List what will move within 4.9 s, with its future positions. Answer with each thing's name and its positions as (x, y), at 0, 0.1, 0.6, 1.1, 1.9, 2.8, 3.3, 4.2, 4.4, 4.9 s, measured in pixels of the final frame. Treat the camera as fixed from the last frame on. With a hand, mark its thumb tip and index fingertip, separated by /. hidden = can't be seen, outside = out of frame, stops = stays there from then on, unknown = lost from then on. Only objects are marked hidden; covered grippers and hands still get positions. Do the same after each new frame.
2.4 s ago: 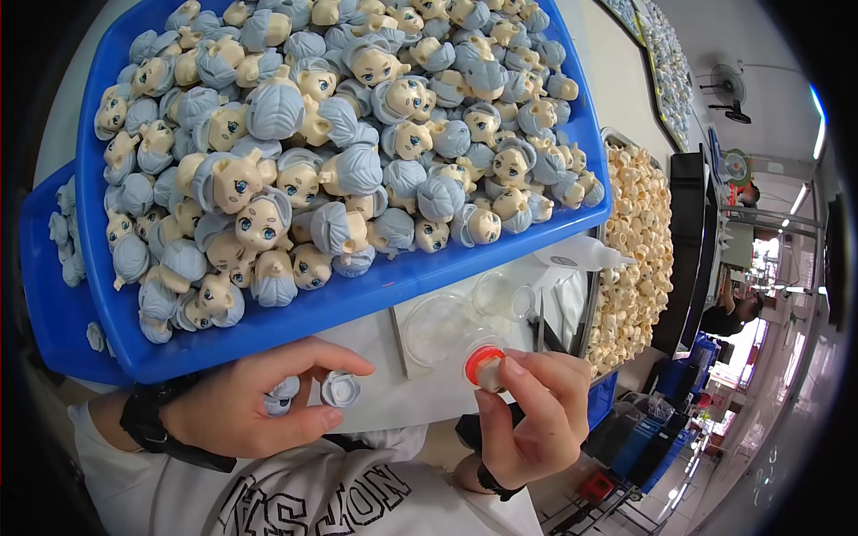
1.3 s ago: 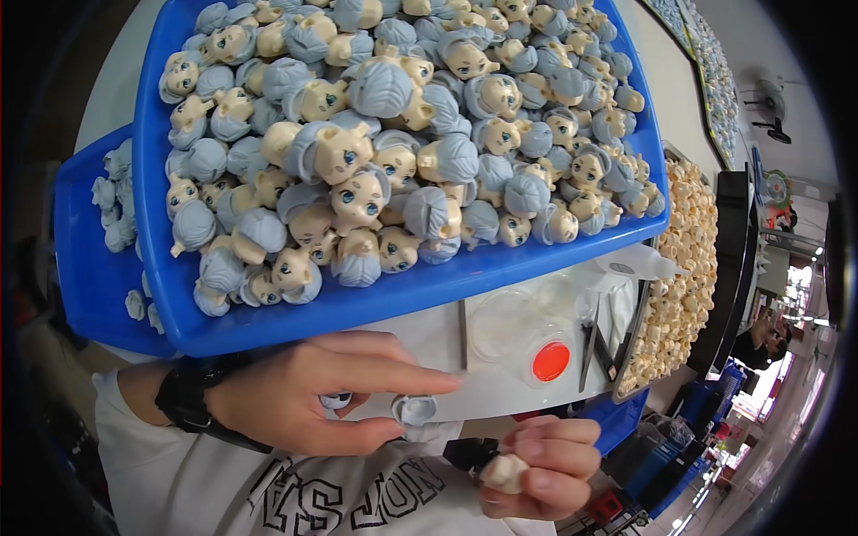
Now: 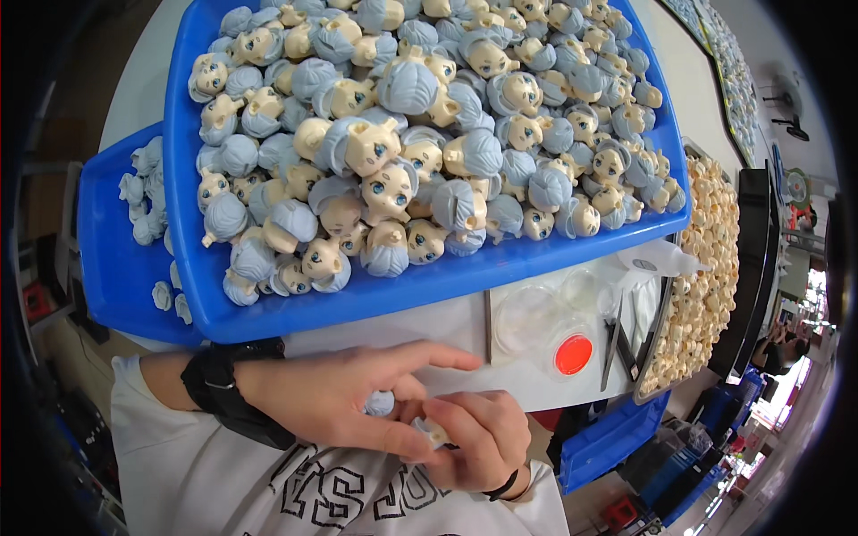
cream doll face: (436, 433) (437, 444) (431, 468) (451, 451) (502, 492) (503, 502) (500, 505) (523, 514) stops
light blue doll hair piece: (420, 431) (422, 441) (419, 464) (430, 439) (486, 489) (491, 497) (488, 500) (504, 513) stops
light blue doll hair piece: (378, 402) (378, 410) (369, 429) (339, 434) hidden hidden hidden hidden hidden hidden
left hand: (432, 459)/(469, 359) (428, 470)/(466, 389) (416, 490)/(424, 467) (424, 489)/(433, 428) (470, 511)/(477, 475) (477, 524)/(495, 487) (472, 519)/(489, 482) (490, 534)/(506, 495) (494, 534)/(505, 493) (488, 531)/(496, 495)
right hand: (416, 430)/(436, 394) (413, 448)/(433, 413) (400, 484)/(443, 450) (478, 490)/(531, 440) (499, 507)/(527, 485) outside/(520, 515) (496, 529)/(524, 502) (539, 506)/(541, 484) (505, 484)/(536, 479) (533, 508)/(526, 482)

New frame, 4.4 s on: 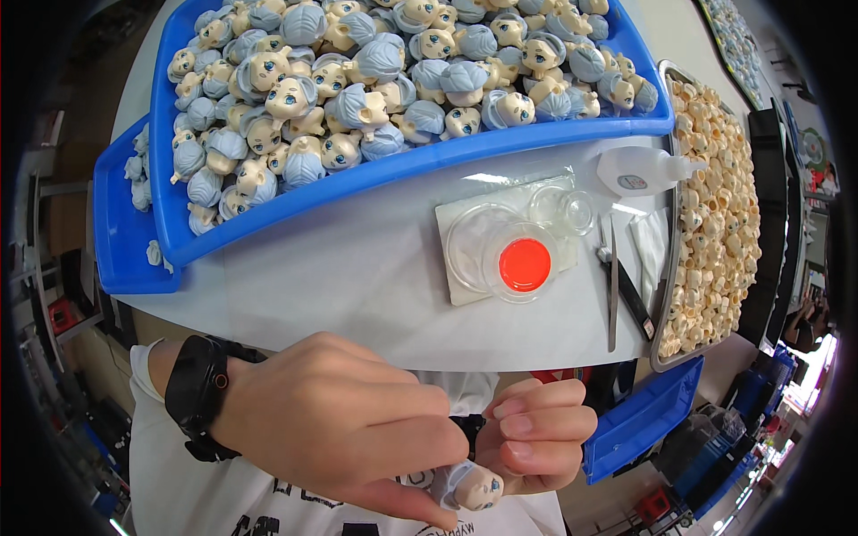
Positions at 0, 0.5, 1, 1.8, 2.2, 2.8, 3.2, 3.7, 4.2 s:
cream doll face: (480, 489) (478, 488) (477, 485) (475, 480) (469, 470) (417, 461) (444, 473) (472, 483) hidden
light blue doll hair piece: (454, 484) (453, 483) (454, 479) (455, 472) (449, 462) (400, 446) (423, 461) (450, 473) hidden
left hand: (443, 513)/(452, 457) (439, 508)/(442, 459) (421, 480)/(409, 446) (432, 493)/(454, 443) (429, 493)/(443, 438) (388, 485)/(412, 426) (407, 497)/(430, 440) (428, 502)/(437, 445) unknown
right hand: (466, 450)/(499, 444) (498, 485)/(492, 450) (447, 463)/(449, 455) outside outside (666, 441)/(643, 343) (655, 486)/(641, 489) (631, 488)/(574, 503) (642, 475)/(575, 482)

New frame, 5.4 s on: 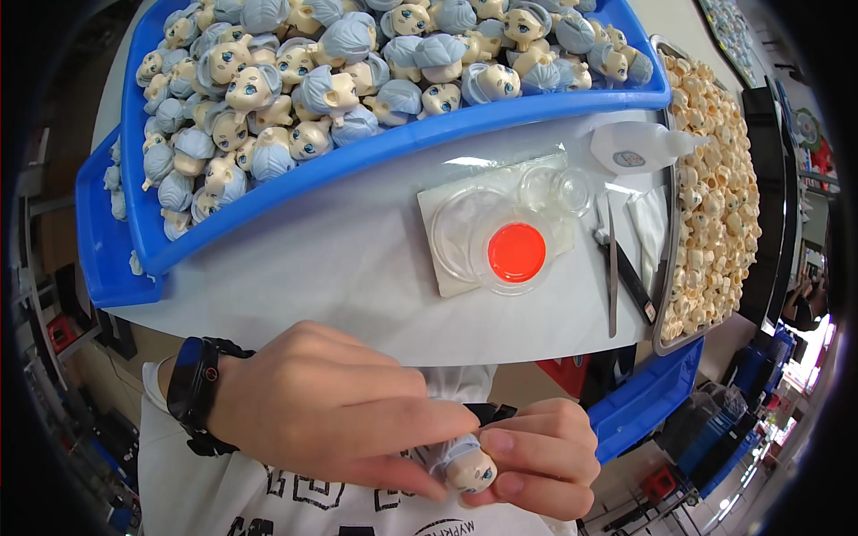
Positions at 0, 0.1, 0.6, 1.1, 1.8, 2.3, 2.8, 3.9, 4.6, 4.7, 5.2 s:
left hand: (423, 495)/(456, 432) (403, 489)/(433, 423) (286, 390)/(278, 303) (365, 398)/(376, 342) (392, 401)/(452, 287) (391, 409)/(462, 293) (387, 416)/(450, 295) (393, 440)/(395, 427) (377, 375)/(366, 371) (385, 375)/(375, 374) (381, 412)/(388, 404)
right hand: (461, 487)/(511, 475) (495, 502)/(528, 471) outside (623, 480)/(661, 430) (542, 337)/(556, 286) (540, 332)/(552, 286) (557, 339)/(572, 306) (548, 330)/(529, 344) (518, 285)/(517, 288) (523, 295)/(521, 297) (521, 303)/(538, 285)

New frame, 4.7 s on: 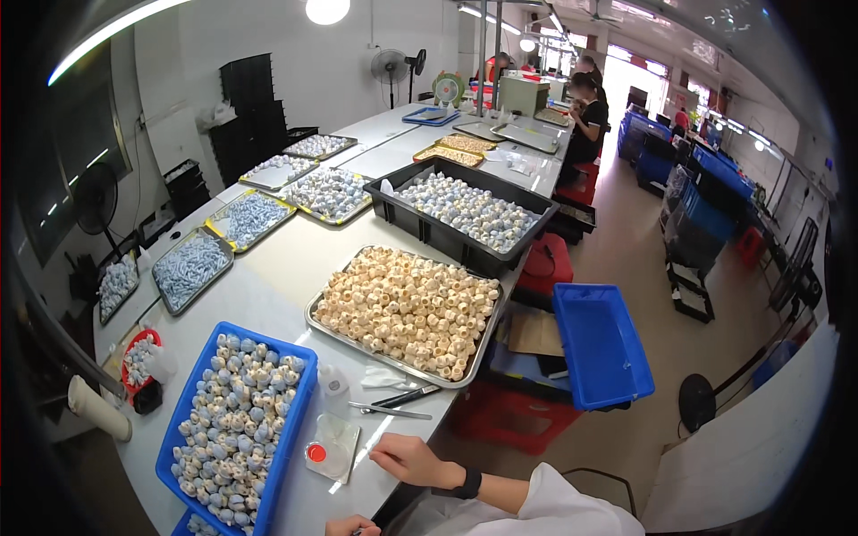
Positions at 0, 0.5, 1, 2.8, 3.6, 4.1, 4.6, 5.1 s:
pad with clear cups and red cap: (331, 448) (331, 448) (331, 448) (327, 443) (331, 438) (329, 437) (328, 438) (317, 436)
left hand: (373, 528)/(374, 533) outside/(385, 535) (369, 529)/(377, 522) (325, 509)/(319, 482) (329, 504)/(327, 479) (325, 499)/(322, 474) (320, 495)/(314, 468) (319, 496)/(313, 469)
right hand: (370, 455)/(376, 455) (379, 457)/(371, 446) (379, 459)/(347, 414) (391, 455)/(375, 439) (388, 450)/(361, 401) (388, 451)/(360, 404) (378, 461)/(356, 409) (384, 426)/(379, 361)

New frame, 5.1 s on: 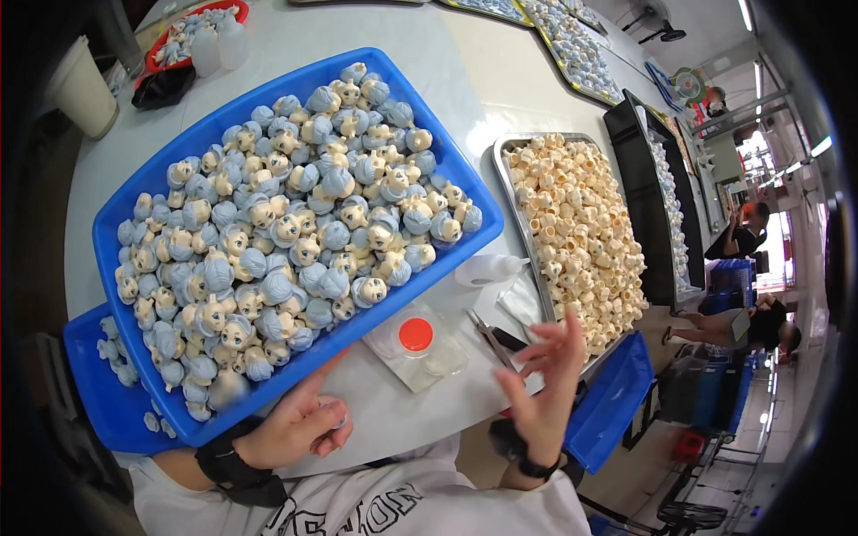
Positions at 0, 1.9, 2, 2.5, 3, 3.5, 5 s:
translucent white squeeze bottle: (485, 271) (508, 405) stops
left hand: (343, 410)/(345, 349) (344, 434)/(366, 422) (346, 432)/(366, 420) (347, 421)/(367, 412) (349, 429)/(374, 409) (348, 421)/(375, 410) (354, 427)/(371, 413)
right hand: (491, 377)/(562, 312) (496, 414)/(502, 378) stops

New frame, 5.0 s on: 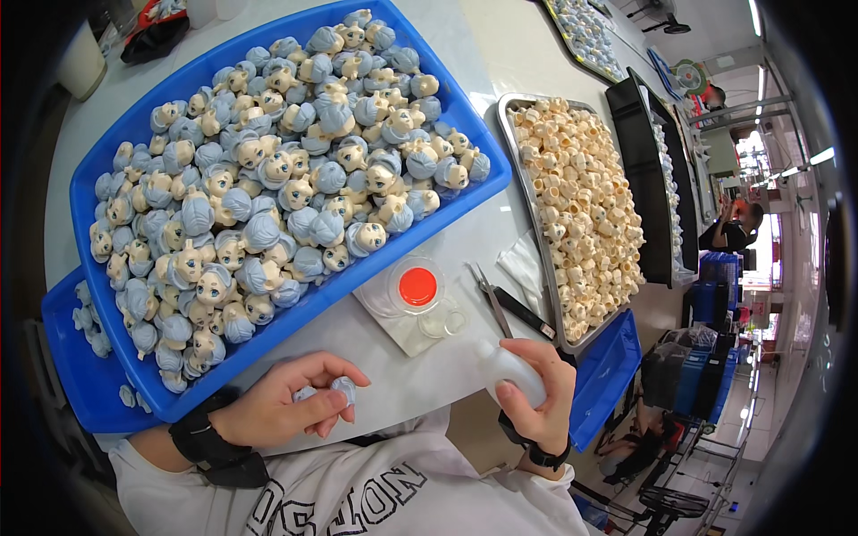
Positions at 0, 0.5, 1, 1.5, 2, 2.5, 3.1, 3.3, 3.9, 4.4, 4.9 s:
light blue doll hair piece: (343, 391) (340, 390) (335, 389) (341, 393) (351, 431) (356, 423) (359, 413) (360, 414) (363, 409) (352, 379) (357, 396)
light blue doll hair piece: (306, 395) (302, 394) (300, 390) (300, 394) (309, 424) (315, 419) (315, 408) (314, 409) (314, 406) (299, 387) (298, 395)
translucent white squeeze bottle: (512, 374) (525, 372) (489, 232) (480, 229) stops
cream doll face: hidden hidden hidden (603, 255) (560, 284) (488, 330) (465, 325) (469, 326) (470, 326) (476, 326) (377, 401)
left hand: (343, 398)/(362, 382) (340, 399)/(360, 381) (329, 393)/(351, 381) (338, 402)/(363, 380) (353, 456)/(373, 426) (363, 448)/(378, 418) (353, 417)/(380, 403) (354, 421)/(380, 399) (358, 428)/(380, 397) (351, 410)/(360, 366) (356, 423)/(359, 379)
right hand: (499, 388)/(509, 346) (512, 382)/(527, 334) (478, 246)/(490, 215) (589, 250)/(597, 238) (369, 450)/(358, 435) (490, 348)/(499, 319) (470, 342)/(473, 316) (470, 340)/(478, 317) (466, 340)/(483, 315) (468, 348)/(491, 320) (379, 421)/(380, 387)

